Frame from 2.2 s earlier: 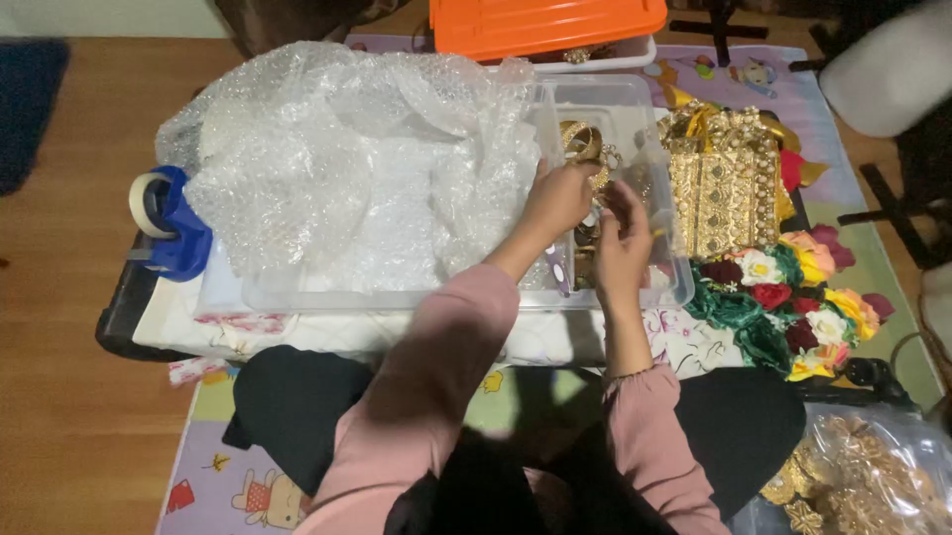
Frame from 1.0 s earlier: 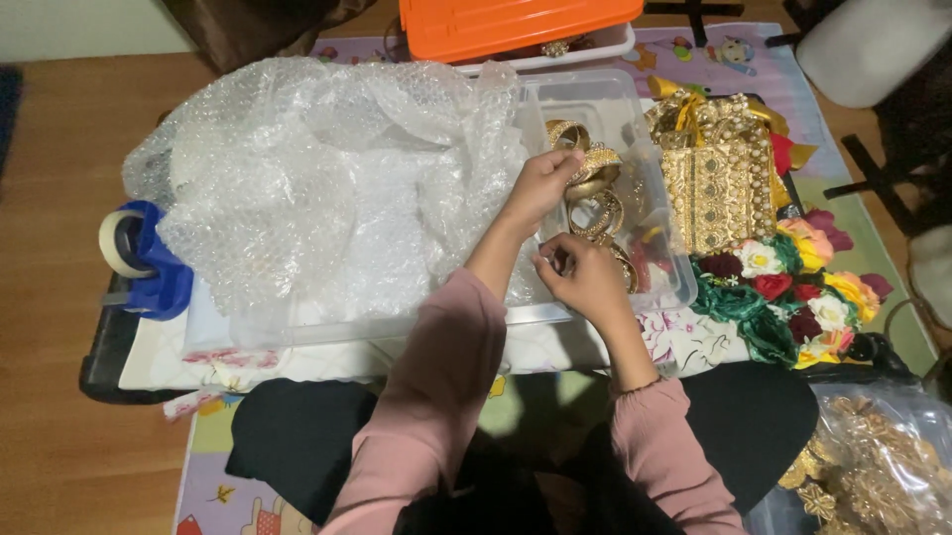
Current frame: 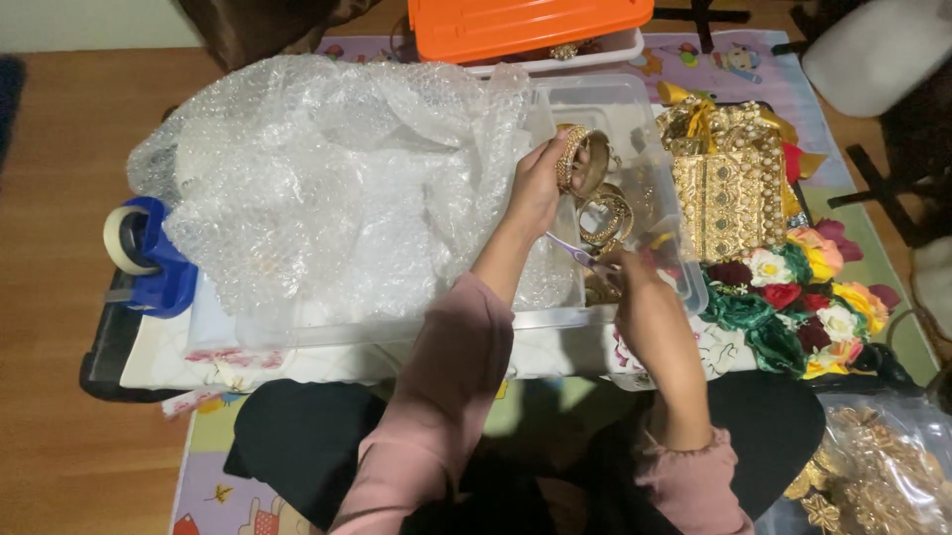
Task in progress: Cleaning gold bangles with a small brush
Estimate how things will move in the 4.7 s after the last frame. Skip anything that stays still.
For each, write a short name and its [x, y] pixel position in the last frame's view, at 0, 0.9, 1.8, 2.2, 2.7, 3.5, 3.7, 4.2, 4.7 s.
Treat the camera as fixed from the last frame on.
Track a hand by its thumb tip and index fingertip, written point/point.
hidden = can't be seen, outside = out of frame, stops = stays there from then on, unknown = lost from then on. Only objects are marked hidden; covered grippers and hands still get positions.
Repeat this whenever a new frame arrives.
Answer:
wide beaded gold bangle: [583, 160] [588, 170] [510, 148] [482, 138] [455, 132] [445, 137] [448, 138] [449, 130] [454, 124]
purple and white toothbrush: [586, 259] [673, 161] [598, 159] [563, 158] [534, 151] [521, 144] [523, 134] [524, 145] [525, 147]
left hand: [563, 128]/[577, 145] [576, 191]/[580, 169] [519, 158]/[515, 139] [498, 173]/[488, 136] [471, 165]/[458, 128] [466, 165]/[460, 136] [470, 162]/[463, 134] [459, 154]/[455, 119] [456, 155]/[465, 117]
right hand: [626, 302]/[603, 261] [624, 196]/[634, 194] [613, 181]/[588, 185] [596, 146]/[591, 186] [571, 138]/[571, 178] [556, 125]/[562, 168] [559, 119]/[566, 164] [556, 127]/[561, 173] [561, 127]/[563, 171]

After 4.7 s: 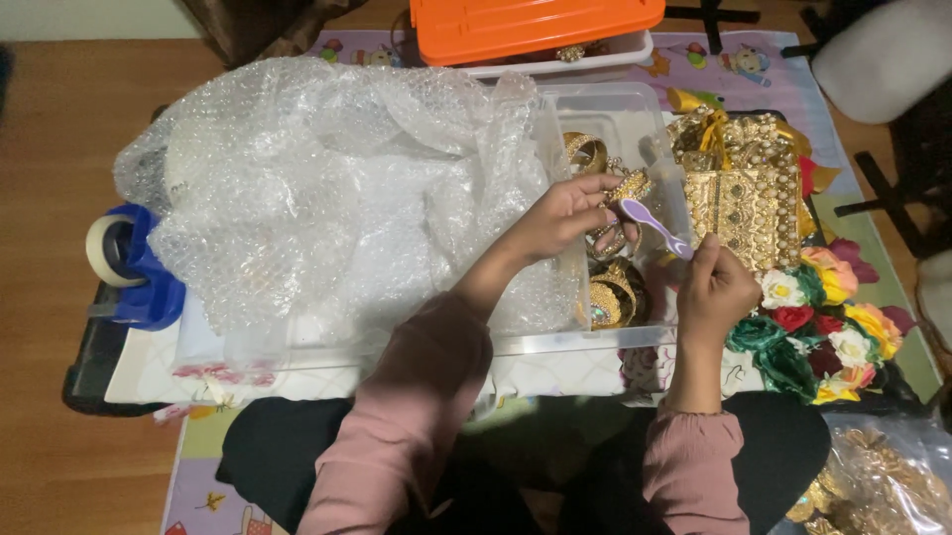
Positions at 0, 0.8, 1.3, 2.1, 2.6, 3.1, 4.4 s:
left hand: [612, 216]/[635, 186] [615, 223]/[638, 188] [614, 226]/[634, 197] [611, 220]/[634, 185] [611, 219]/[632, 202] [619, 226]/[632, 212] [615, 218]/[632, 199]
right hand: [714, 235]/[691, 272] [712, 233]/[698, 276] [725, 234]/[698, 270] [734, 241]/[699, 273] [721, 244]/[695, 275] [731, 236]/[701, 268] [716, 236]/[691, 276]

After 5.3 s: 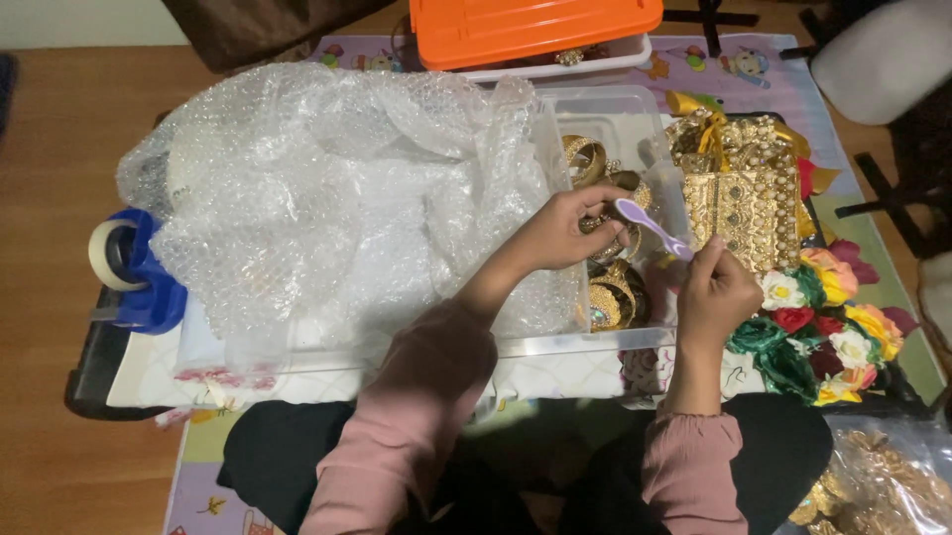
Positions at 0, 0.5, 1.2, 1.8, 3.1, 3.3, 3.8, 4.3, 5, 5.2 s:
purple and white toothbrush: [663, 236] [690, 222] [677, 233] [664, 233] [687, 228] [674, 240] [694, 224] [669, 239] [687, 226] [676, 224]
right hand: [717, 236]/[694, 274] [734, 229]/[701, 262] [726, 232]/[700, 269] [715, 228]/[695, 269] [739, 233]/[698, 269] [724, 237]/[694, 273] [741, 232]/[705, 263] [723, 239]/[693, 277] [737, 235]/[706, 272] [728, 233]/[702, 272]

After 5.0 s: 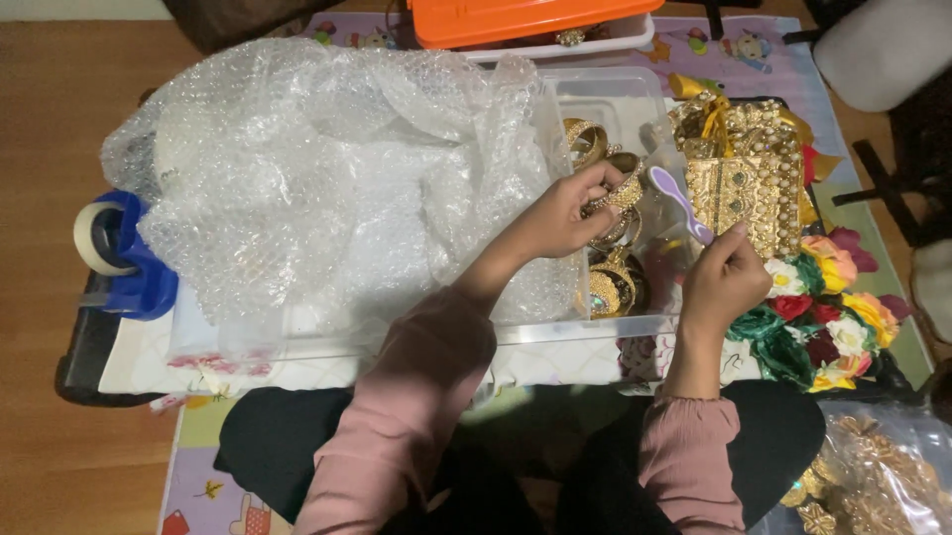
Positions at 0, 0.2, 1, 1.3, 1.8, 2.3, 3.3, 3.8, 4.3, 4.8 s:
purple and white toothbrush: [690, 215] [680, 213] [671, 220] [678, 219] [688, 224] [691, 212] [690, 221] [686, 213] [667, 234] [713, 222]

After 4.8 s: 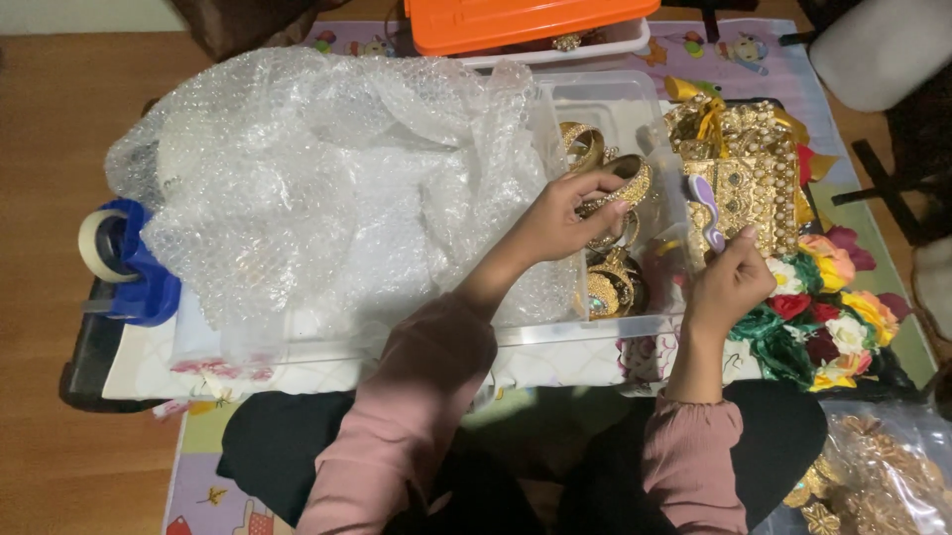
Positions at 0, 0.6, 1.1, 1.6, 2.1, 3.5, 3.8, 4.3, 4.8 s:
purple and white toothbrush: [712, 223] [685, 229] [686, 221] [674, 228] [683, 231] [700, 196] [688, 200] [678, 203] [660, 207]
left hand: [623, 210]/[633, 193] [613, 204]/[629, 183] [610, 204]/[630, 184] [610, 215]/[627, 195] [613, 214]/[631, 189] [611, 190]/[615, 180] [609, 190]/[613, 182] [614, 193]/[617, 190] [615, 195]/[623, 185]
right hand: [752, 229]/[706, 264] [737, 231]/[700, 261] [740, 228]/[699, 263] [732, 230]/[699, 267] [741, 234]/[700, 261] [690, 228]/[685, 225] [682, 229]/[667, 240] [667, 236]/[662, 238] [672, 235]/[668, 231]

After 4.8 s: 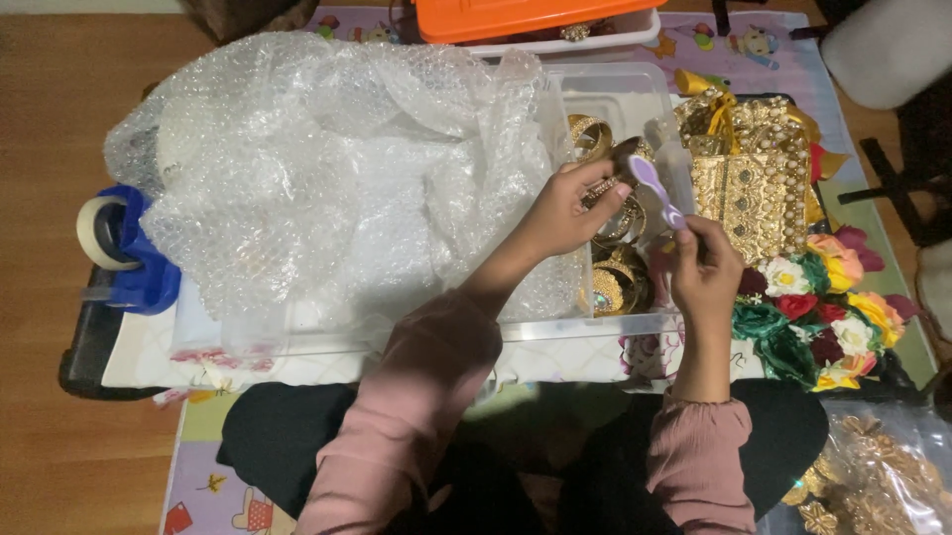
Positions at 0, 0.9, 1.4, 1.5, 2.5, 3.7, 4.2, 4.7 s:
wide beaded gold bangle: [617, 169] [625, 173] [628, 171] [635, 169] stops
purple and white toothbrush: [665, 202] [658, 212] [688, 201] [666, 216] [690, 198] [690, 192] [696, 207] [705, 201]
left hand: [621, 189]/[629, 180] [622, 202]/[626, 184] [622, 198]/[629, 175] [620, 199]/[630, 181] [624, 198]/[637, 185] [629, 212]/[639, 193] [630, 205]/[649, 181] [618, 199]/[635, 166]
right hand: [677, 231]/[673, 226] [674, 231]/[670, 227] [699, 228]/[690, 224] [674, 234]/[673, 230] [701, 227]/[690, 222] [702, 225]/[690, 220] [706, 232]/[697, 230] [713, 229]/[699, 225]

